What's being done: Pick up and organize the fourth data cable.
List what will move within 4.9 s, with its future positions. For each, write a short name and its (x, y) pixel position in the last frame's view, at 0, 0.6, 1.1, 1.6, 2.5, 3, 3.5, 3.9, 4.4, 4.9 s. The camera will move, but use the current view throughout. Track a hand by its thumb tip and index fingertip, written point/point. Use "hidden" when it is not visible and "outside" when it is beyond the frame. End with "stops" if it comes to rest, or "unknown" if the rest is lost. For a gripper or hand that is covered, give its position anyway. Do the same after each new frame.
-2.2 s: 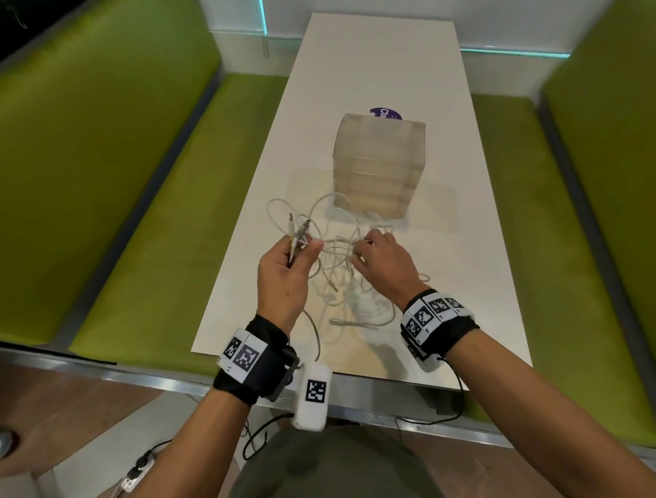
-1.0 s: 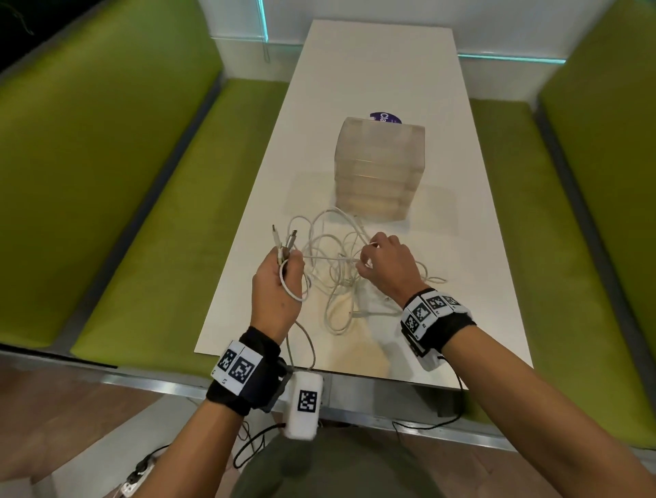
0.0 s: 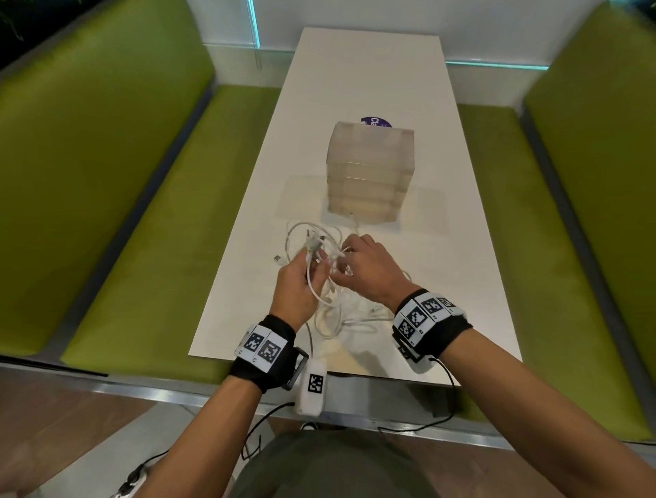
bundle of white data cables: (313, 255) (294, 257) (286, 258) (302, 266) (314, 283) (287, 255) (270, 258) (302, 261) (295, 271) (325, 277)
tangle of white data cables: (334, 279) (335, 271) (342, 276) (343, 284) (350, 288) (350, 288) (350, 288) (350, 288) (350, 288) (344, 264)
left hand: (328, 259)/(328, 260) (307, 255)/(306, 264) (298, 257)/(299, 269) (311, 265)/(312, 278) (330, 289)/(332, 305) (294, 258)/(298, 266) (277, 257)/(280, 279) (312, 264)/(321, 274) (300, 279)/(309, 285) (334, 277)/(343, 277)
right hand: (330, 273)/(341, 272) (354, 265)/(345, 262) (369, 260)/(366, 262) (356, 258)/(341, 237) (345, 293)/(339, 289) (344, 374)/(322, 369) (351, 392)/(330, 378) (312, 341)/(308, 342) (379, 323)/(373, 318) (344, 289)/(349, 287)

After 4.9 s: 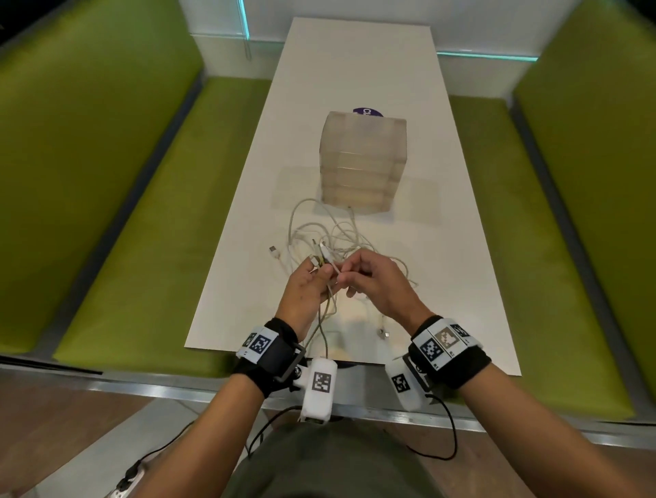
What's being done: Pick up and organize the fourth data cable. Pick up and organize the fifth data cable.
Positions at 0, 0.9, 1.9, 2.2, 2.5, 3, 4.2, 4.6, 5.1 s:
bundle of white data cables: (320, 265) (269, 235) (266, 244) (318, 266) (279, 245) (284, 246) (289, 241) (284, 232) (277, 238)
tangle of white data cables: (340, 241) (340, 259) (343, 263) (340, 275) (353, 284) (348, 266) (336, 268) (345, 269) (342, 260)
left hand: (329, 265)/(338, 265) (271, 238)/(282, 252) (274, 242)/(279, 262) (339, 262)/(321, 281) (293, 242)/(284, 265) (298, 244)/(299, 264) (305, 242)/(303, 252) (298, 236)/(297, 237) (291, 241)/(295, 254)
right hand: (339, 277)/(345, 274) (369, 246)/(364, 262) (354, 256)/(355, 272) (339, 261)/(337, 274) (361, 254)/(353, 261) (350, 225)/(344, 227) (327, 251)/(323, 252) (340, 249)/(340, 250) (340, 239)/(326, 230)

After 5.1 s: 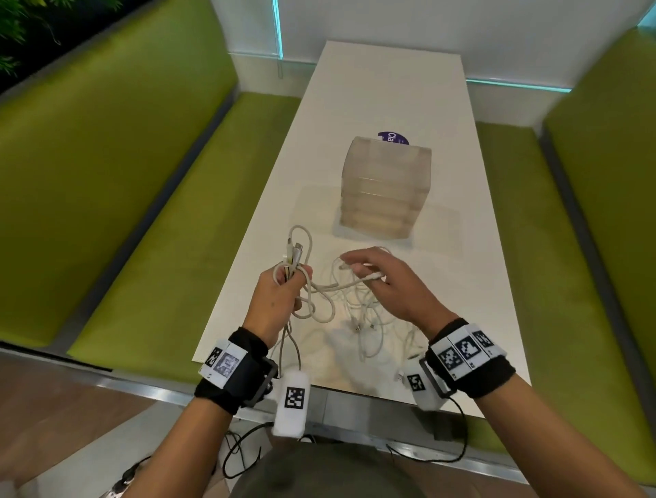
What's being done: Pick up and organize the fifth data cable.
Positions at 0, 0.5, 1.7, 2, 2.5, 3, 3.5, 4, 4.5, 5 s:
bundle of white data cables: (292, 263) (333, 295) (282, 262) (286, 271) (316, 284) (349, 285) (317, 275) (265, 250) (326, 273) (312, 259)
tangle of white data cables: (357, 296) (380, 305) (380, 305) (380, 305) (380, 305) (377, 289) (381, 284) (365, 299) (360, 316) (357, 312)
left hand: (306, 267)/(309, 279) (345, 307)/(342, 317) (286, 262)/(293, 281) (299, 267)/(293, 285) (324, 286)/(333, 301) (355, 289)/(369, 285) (321, 271)/(333, 280) (280, 247)/(286, 251) (343, 277)/(346, 269) (326, 263)/(324, 277)
right hand: (355, 268)/(342, 258) (327, 332)/(331, 262) (328, 411)/(323, 379) (414, 358)/(388, 362) (402, 354)/(400, 354) (363, 294)/(379, 291) (347, 317)/(347, 323) (379, 295)/(376, 303) (351, 267)/(344, 273) (350, 287)/(354, 295)

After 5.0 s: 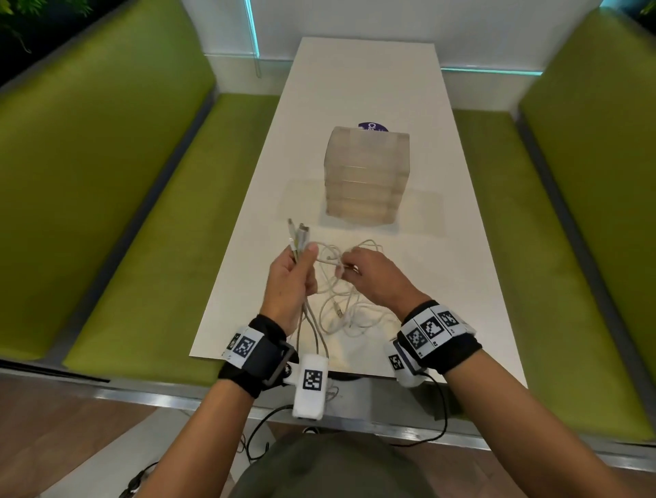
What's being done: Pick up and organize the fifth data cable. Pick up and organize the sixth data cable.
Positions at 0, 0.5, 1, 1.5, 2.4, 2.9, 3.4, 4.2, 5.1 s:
bundle of white data cables: (298, 243) (262, 235) (321, 261) (270, 239) (308, 252) (251, 224) (314, 272) (321, 295) (286, 257)
tangle of white data cables: (346, 293) (349, 265) (351, 289) (343, 272) (345, 294) (337, 274) (348, 270) stops
left hand: (313, 246)/(312, 259) (277, 234)/(279, 245) (334, 264)/(339, 265) (284, 242)/(289, 243) (320, 258)/(324, 252) (269, 227)/(276, 230) (325, 280)/(314, 292) (331, 306)/(330, 311) (294, 262)/(303, 265)
right hand: (339, 270)/(343, 277) (366, 250)/(370, 265) (345, 260)/(344, 273) (370, 251)/(377, 254) (326, 259)/(329, 261) (359, 244)/(361, 251) (344, 280)/(348, 250) (347, 308)/(347, 310) (336, 394)/(328, 396)

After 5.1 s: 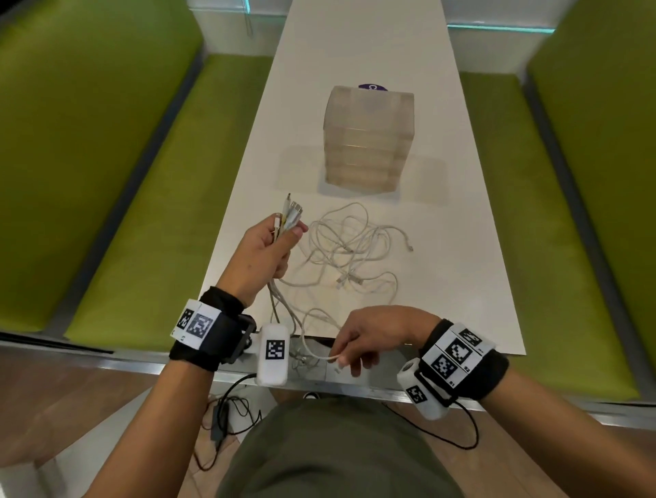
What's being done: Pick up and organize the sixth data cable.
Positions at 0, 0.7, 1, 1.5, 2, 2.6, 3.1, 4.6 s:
bundle of white data cables: (286, 223) (293, 223) (287, 219) (297, 221) (321, 226) (263, 205) (310, 217) (269, 207)
tangle of white data cables: (352, 242) (352, 242) (352, 242) (352, 242) (352, 242) (344, 241) (346, 241) (333, 237)
left hand: (295, 228)/(304, 231) (303, 231)/(310, 237) (298, 226)/(302, 234) (304, 239)/(310, 240) (334, 229)/(334, 243) (265, 203)/(280, 212) (324, 219)/(323, 231) (281, 211)/(280, 225)
right hand: (339, 359)/(331, 361) (330, 283)/(317, 271) (338, 334)/(325, 341) (382, 291)/(376, 291) (329, 249)/(347, 242) (363, 235)/(368, 237) (331, 209)/(333, 216) (327, 229)/(341, 232)

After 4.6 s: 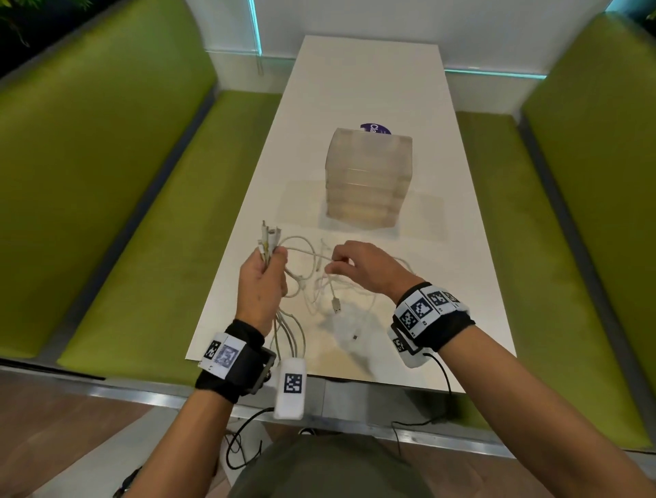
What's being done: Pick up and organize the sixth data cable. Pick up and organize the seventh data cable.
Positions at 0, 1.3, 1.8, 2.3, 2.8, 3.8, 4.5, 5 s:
bundle of white data cables: (269, 246) (288, 253) (303, 277) (303, 279) (254, 251) (251, 239) (264, 242) (261, 243)
tangle of white data cables: (330, 279) (339, 241) (333, 272) stops
left hand: (281, 250)/(278, 264) (306, 253)/(304, 268) (304, 297)/(297, 302) (316, 284)/(311, 304) (265, 252)/(266, 272) (264, 239)/(266, 261) (275, 243)/(277, 265) (273, 243)/(275, 266)
right hand: (325, 267)/(340, 270) (313, 279)/(312, 281) (326, 281)/(310, 241) (320, 319)/(325, 324) (321, 391)/(322, 385) (327, 407)/(313, 383) (323, 376)/(311, 355) (321, 382)/(320, 380)

